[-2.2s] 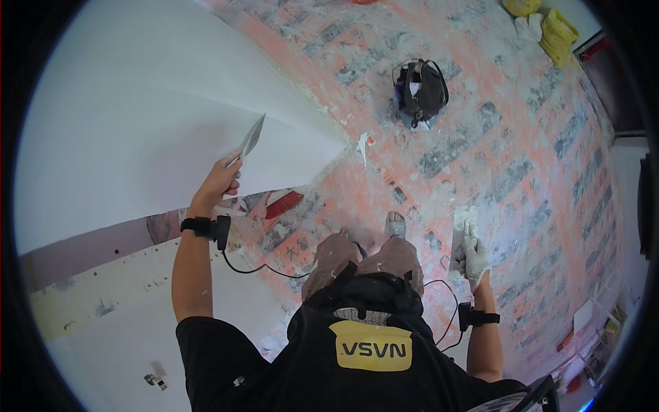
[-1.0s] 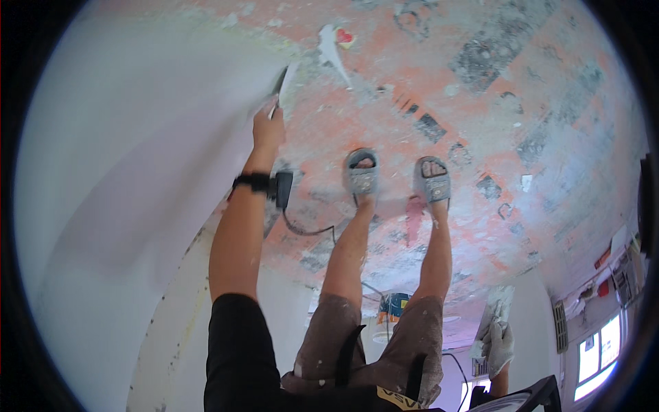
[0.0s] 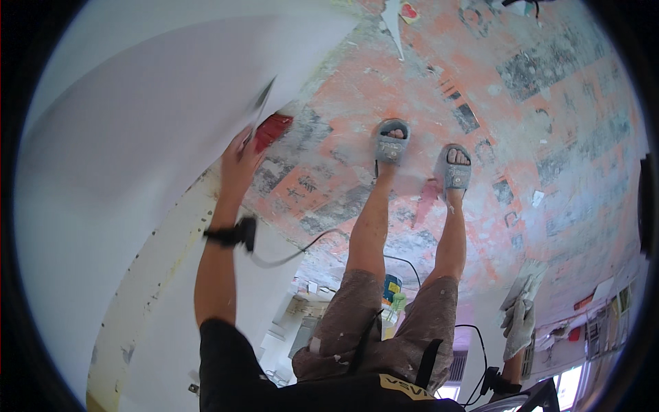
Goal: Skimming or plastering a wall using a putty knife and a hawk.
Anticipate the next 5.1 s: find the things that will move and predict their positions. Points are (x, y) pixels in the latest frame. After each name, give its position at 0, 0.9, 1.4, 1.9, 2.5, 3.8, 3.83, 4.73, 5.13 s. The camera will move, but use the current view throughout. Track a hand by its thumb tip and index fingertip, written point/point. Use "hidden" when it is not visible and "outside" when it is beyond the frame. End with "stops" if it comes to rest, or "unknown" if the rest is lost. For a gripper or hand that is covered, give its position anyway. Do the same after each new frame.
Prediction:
metal putty knife: (259, 107) (138, 249) (201, 149) (189, 338) (219, 369) hidden hidden (64, 356) (70, 317)
rectangular plastering trowel: (522, 291) (518, 266) (524, 286) (555, 338) hidden outside outside outside outside
left hand: (255, 140)/(254, 128) (142, 302)/(137, 278) (203, 180)/(199, 167) (193, 354)/(196, 345) (226, 375)/(230, 372) unknown
right hand: (520, 302)/(515, 307) (516, 283)/(515, 287) (521, 299)/(519, 301) (561, 337)/(560, 331) unknown

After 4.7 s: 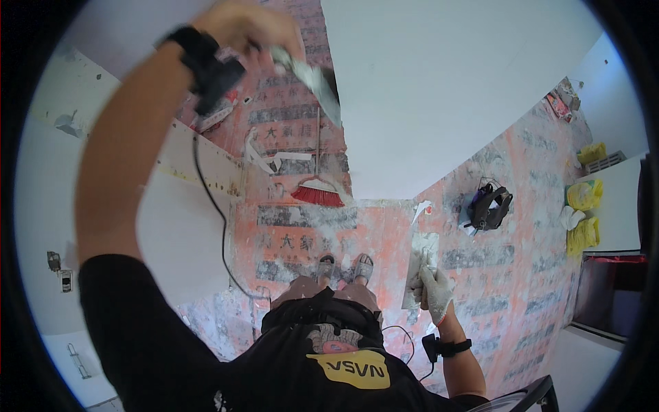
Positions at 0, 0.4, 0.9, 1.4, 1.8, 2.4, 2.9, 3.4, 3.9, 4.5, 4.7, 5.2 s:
metal putty knife: (312, 82) (324, 114) (314, 121) (307, 190) (302, 248) (222, 276) (208, 276) (211, 326) (219, 382) (234, 403) (222, 403) (265, 384)
rectangular plastering trowel: (421, 269) (420, 279) (417, 288) (396, 225) (383, 182) (319, 254) (260, 242) (243, 283) (235, 341) (272, 371) (274, 378) (312, 344)
left hand: (299, 61)/(292, 69) (315, 99)/(310, 106) (302, 108)/(293, 112) (284, 225)/(286, 223) (277, 282)/(285, 287) (217, 301)/(231, 303) (218, 322)/(226, 314) (230, 365)/(235, 364) (234, 404)/(229, 400) outside outside (279, 408)/(285, 407)
right hand: (423, 268)/(420, 280) (420, 282)/(417, 292) (420, 288)/(416, 298) (397, 240)/(397, 236) (397, 188)/(387, 196) (323, 277)/(329, 276) (292, 290)/(283, 240) (278, 319)/(275, 303) (257, 362)/(257, 351) (282, 390)/(281, 379) (287, 396)/(287, 386) (336, 340)/(320, 338)

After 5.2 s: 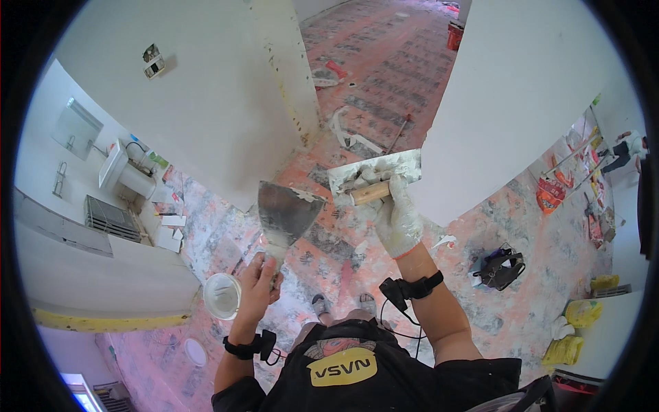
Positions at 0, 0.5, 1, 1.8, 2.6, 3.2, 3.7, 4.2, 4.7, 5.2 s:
metal putty knife: (283, 220) (307, 228) (294, 223) (361, 225) (330, 213) (355, 279) (222, 303) (167, 314) (171, 346) (196, 338)
rectangular plastering trowel: (375, 176) (388, 188) (429, 214) (427, 243) (439, 211) (373, 231) (324, 253) (222, 301) (234, 273) (253, 276)
left hand: (270, 258)/(273, 265) (289, 268)/(288, 276) (279, 262)/(282, 274) (329, 271)/(342, 285) (322, 260)/(325, 259) (331, 304)/(325, 298) (224, 333)/(229, 337) (177, 338)/(185, 340) (181, 356)/(184, 359) (203, 344)/(205, 347)
right hand: (397, 177)/(384, 174) (376, 226)/(375, 219) (419, 246)/(419, 239) (457, 203)/(428, 207) (447, 228)/(440, 224) (393, 243)/(391, 237) (329, 264)/(328, 243) (237, 309)/(234, 304) (226, 265)/(230, 268) (242, 271)/(248, 272)

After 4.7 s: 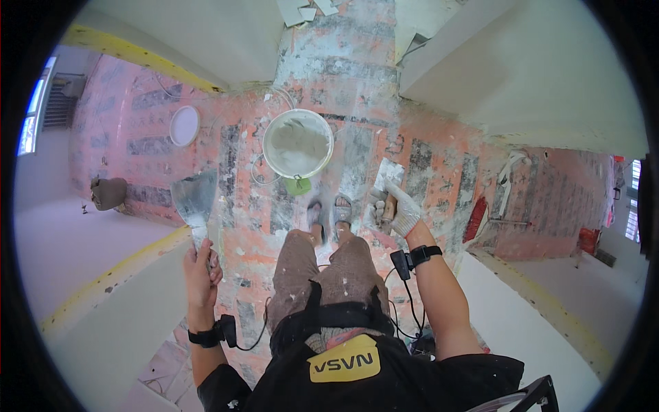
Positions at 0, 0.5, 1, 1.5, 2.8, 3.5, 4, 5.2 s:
metal putty knife: (196, 205) (223, 169) (240, 174) (284, 179) (464, 215) (337, 39) (222, 74) hidden
rectangular plastering trowel: (384, 201) (354, 170) (348, 145) (380, 167) (430, 316) (404, 378) hidden outside
white plaster bucket: (298, 145) (298, 145) (304, 140) (343, 154) (459, 232) stops
left hand: (206, 241)/(208, 247) (230, 193)/(228, 198) (241, 196)/(236, 199) (284, 206)/(276, 208) (455, 224)/(449, 222) (323, 60)/(315, 56) (229, 90)/(226, 92) unknown
right hand: (389, 183)/(384, 185) (350, 150)/(350, 155) (332, 141)/(334, 143) (368, 160)/(365, 159) (427, 310)/(425, 312) (428, 369)/(431, 374) (433, 385)/(438, 390) outside

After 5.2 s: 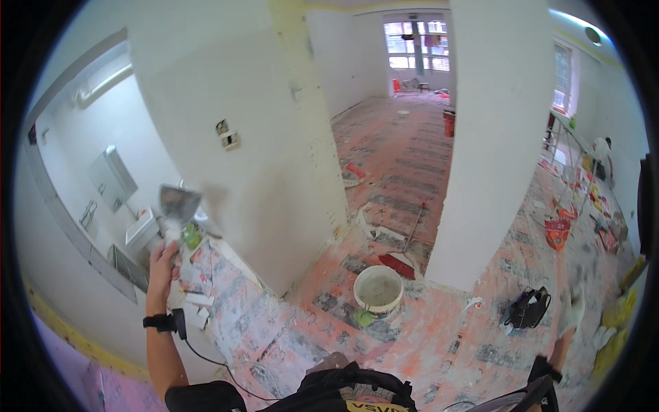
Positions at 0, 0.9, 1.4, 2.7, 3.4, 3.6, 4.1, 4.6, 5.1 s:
metal putty knife: (177, 209) (374, 267) (369, 292) (381, 284) (301, 271) (278, 275) (323, 219) (481, 238) (463, 182)
rectangular plastering trowel: (574, 312) (467, 312) (442, 367) (450, 333) (522, 402) outside (500, 264) (484, 252) (530, 243)
left hand: (173, 242)/(175, 248) (360, 269)/(359, 275) (359, 291)/(355, 292) (373, 291)/(370, 290) (299, 288)/(293, 288) (275, 290)/(267, 288) (314, 244)/(297, 232) (460, 231)/(473, 219) (448, 197)/(446, 196)
right hand: (564, 296)/(573, 281) (460, 321)/(464, 321) (434, 369)/(438, 372) (450, 337)/(453, 335) (528, 402)/(525, 405) outside/(539, 411) (504, 256)/(500, 252) (487, 242)/(478, 237) (526, 238)/(521, 243)

